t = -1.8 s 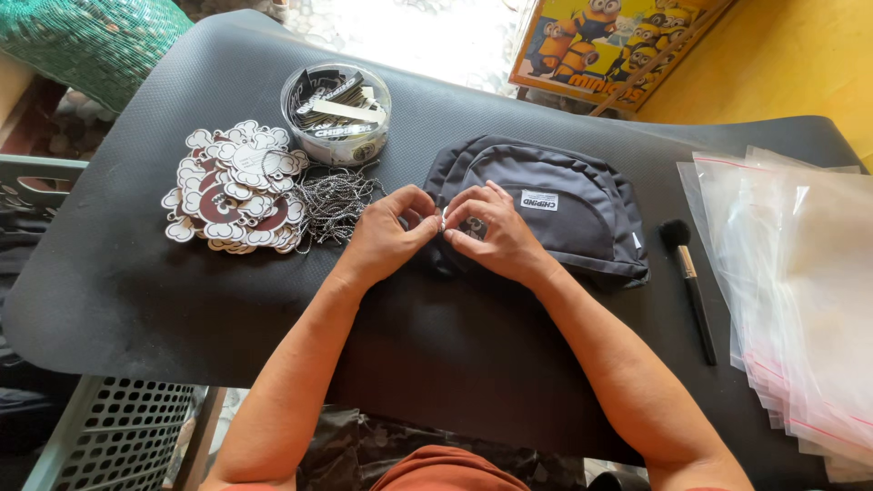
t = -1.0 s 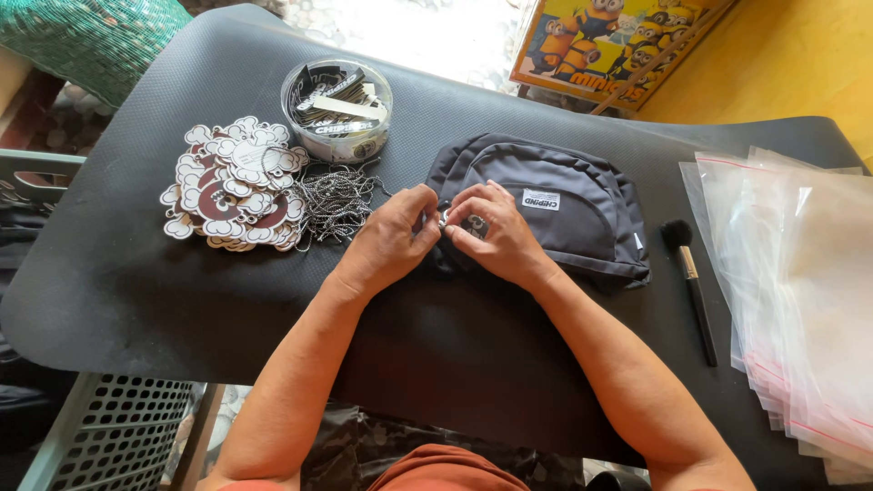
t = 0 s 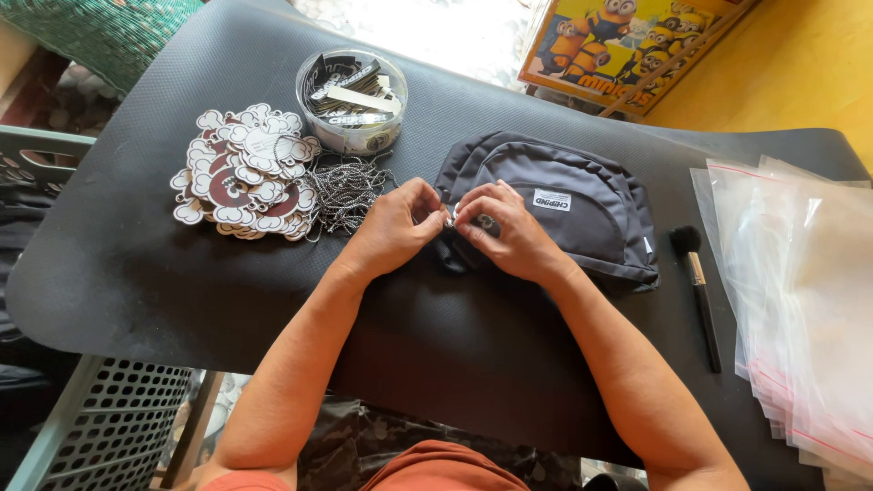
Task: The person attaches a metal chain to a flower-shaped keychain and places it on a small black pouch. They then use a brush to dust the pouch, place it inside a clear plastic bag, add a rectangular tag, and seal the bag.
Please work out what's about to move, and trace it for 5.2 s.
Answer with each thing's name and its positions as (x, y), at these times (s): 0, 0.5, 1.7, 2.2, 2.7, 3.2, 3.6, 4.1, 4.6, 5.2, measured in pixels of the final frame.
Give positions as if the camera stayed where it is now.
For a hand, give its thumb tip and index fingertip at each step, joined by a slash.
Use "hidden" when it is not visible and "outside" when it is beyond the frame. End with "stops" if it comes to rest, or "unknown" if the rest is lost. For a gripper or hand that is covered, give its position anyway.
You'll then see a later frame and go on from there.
short metal ball chain: (449, 217) (449, 217) (448, 221) (452, 222) (457, 224) (462, 225) (473, 210) (489, 203) (492, 202) (488, 181)
left hand: (444, 217)/(441, 210) (445, 217)/(441, 210) (448, 234)/(437, 225) (441, 242)/(440, 231) (444, 230)/(442, 235) (451, 233)/(440, 237) (469, 216)/(461, 210) (491, 189)/(482, 186) (491, 198)/(487, 194) (492, 198)/(494, 176)
right hand: (455, 230)/(457, 223) (454, 229)/(457, 224) (449, 231)/(454, 227) (450, 233)/(455, 229) (464, 217)/(457, 219) (489, 243)/(498, 232) (491, 218)/(485, 213) (498, 211)/(494, 198) (492, 210)/(495, 199) (495, 204)/(497, 185)

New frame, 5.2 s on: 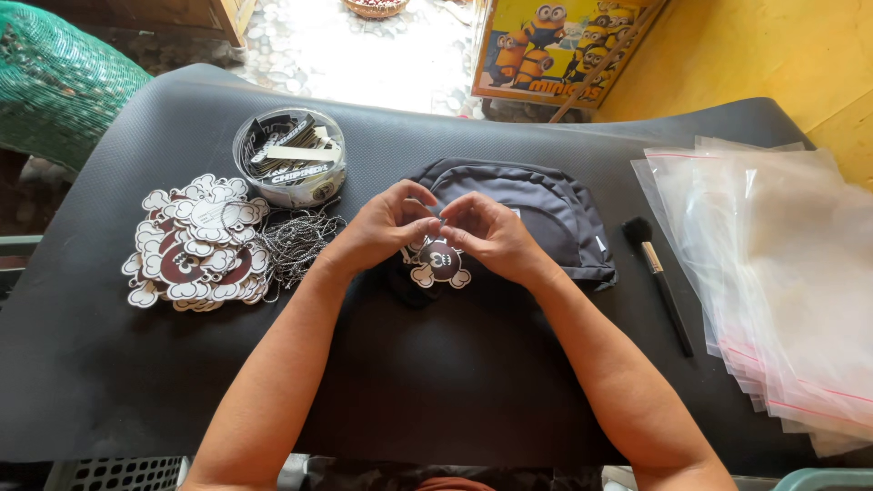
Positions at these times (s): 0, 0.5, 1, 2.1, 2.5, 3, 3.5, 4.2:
maroon and white flower-shaped keychain tag: (439, 261) (438, 261) (444, 253) (441, 244) (435, 247) (429, 243) (427, 253) (426, 261)
short metal ball chain: (431, 211) (439, 225) (445, 227) (441, 228) (436, 229) (423, 229) (416, 238) hidden
left hand: (438, 227)/(437, 205) (442, 226)/(440, 214) (444, 238)/(446, 229) (438, 244)/(436, 233) (426, 253)/(416, 251) (418, 243)/(417, 240) stops
right hand: (441, 233)/(440, 214) (437, 232)/(438, 221) (448, 222)/(447, 212) (453, 219)/(454, 217) (439, 227)/(438, 231) (445, 224)/(441, 227) (415, 245)/(417, 239) (413, 255)/(416, 256)

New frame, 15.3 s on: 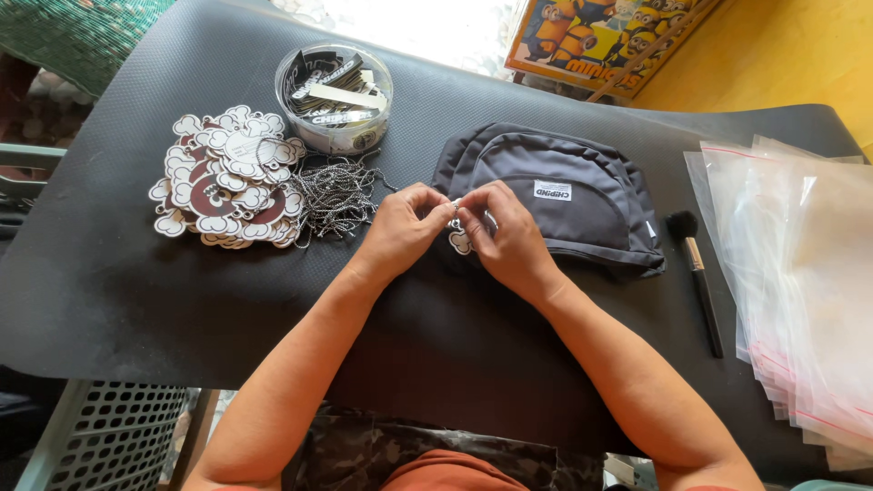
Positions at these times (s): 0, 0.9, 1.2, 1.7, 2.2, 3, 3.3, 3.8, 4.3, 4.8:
maroon and white flower-shaped keychain tag: (465, 229) (467, 228) (468, 229) (468, 226) (485, 237) (487, 241) (485, 242) (484, 249) stops
short metal ball chain: (456, 206) (458, 206) (460, 206) (461, 206) (475, 210) (477, 214) (482, 215) (483, 216) (477, 218) (474, 217)
left hand: (452, 207)/(452, 211) (452, 208)/(457, 208) (457, 210)/(460, 208) (458, 209)/(461, 206) (474, 208)/(475, 206) (472, 212)/(476, 211) (481, 212)/(481, 212) (480, 213)/(485, 214) (475, 211)/(476, 207) (473, 208)/(479, 211)
right hand: (458, 210)/(462, 207) (460, 212)/(463, 208) (462, 211)/(466, 209) (464, 215)/(471, 212) (480, 211)/(483, 204) (480, 215)/(482, 208) (485, 219)/(487, 212) (488, 217)/(490, 209) (482, 218)/(486, 211) (480, 217)/(483, 210)

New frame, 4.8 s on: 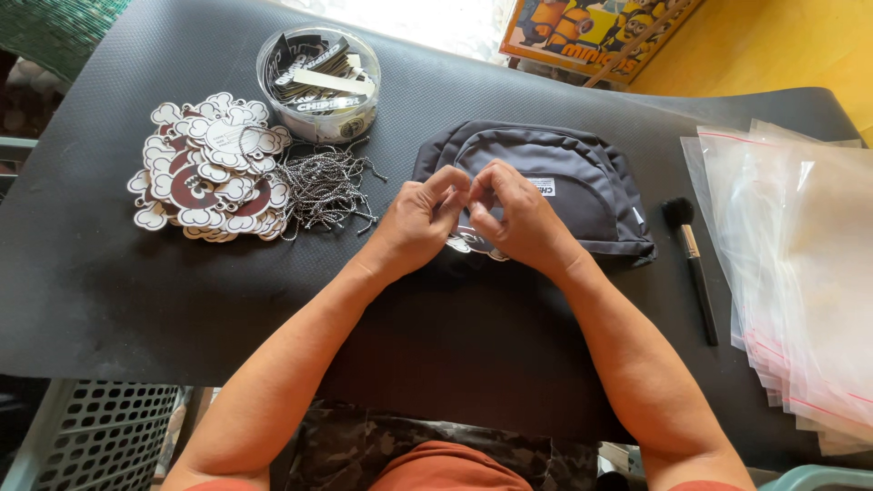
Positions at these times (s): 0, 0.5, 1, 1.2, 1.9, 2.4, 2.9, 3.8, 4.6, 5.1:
maroon and white flower-shaped keychain tag: (475, 240) (472, 241) (474, 239) (473, 238) (472, 231) (467, 234) (465, 235) (468, 237) (478, 208) (452, 203)
short metal ball chain: (465, 206) (461, 203) (462, 207) (463, 206) (459, 195) (457, 190) (455, 187) (462, 198) (441, 224) (441, 224)
left hand: (464, 197)/(471, 200) (458, 218)/(457, 193) (462, 218)/(459, 213) (458, 214)/(458, 207) (459, 207)/(455, 199) (458, 201)/(454, 192) (459, 201)/(454, 191) (459, 209)/(454, 200) (431, 177)/(431, 184) (430, 176)/(435, 179)
right hand: (472, 206)/(475, 199) (473, 207)/(475, 199) (470, 209)/(471, 200) (474, 205)/(473, 195) (471, 204)/(470, 194) (452, 222)/(460, 217) (444, 221)/(450, 220) (469, 205)/(463, 188) (477, 243)/(469, 177) (519, 188)/(523, 142)

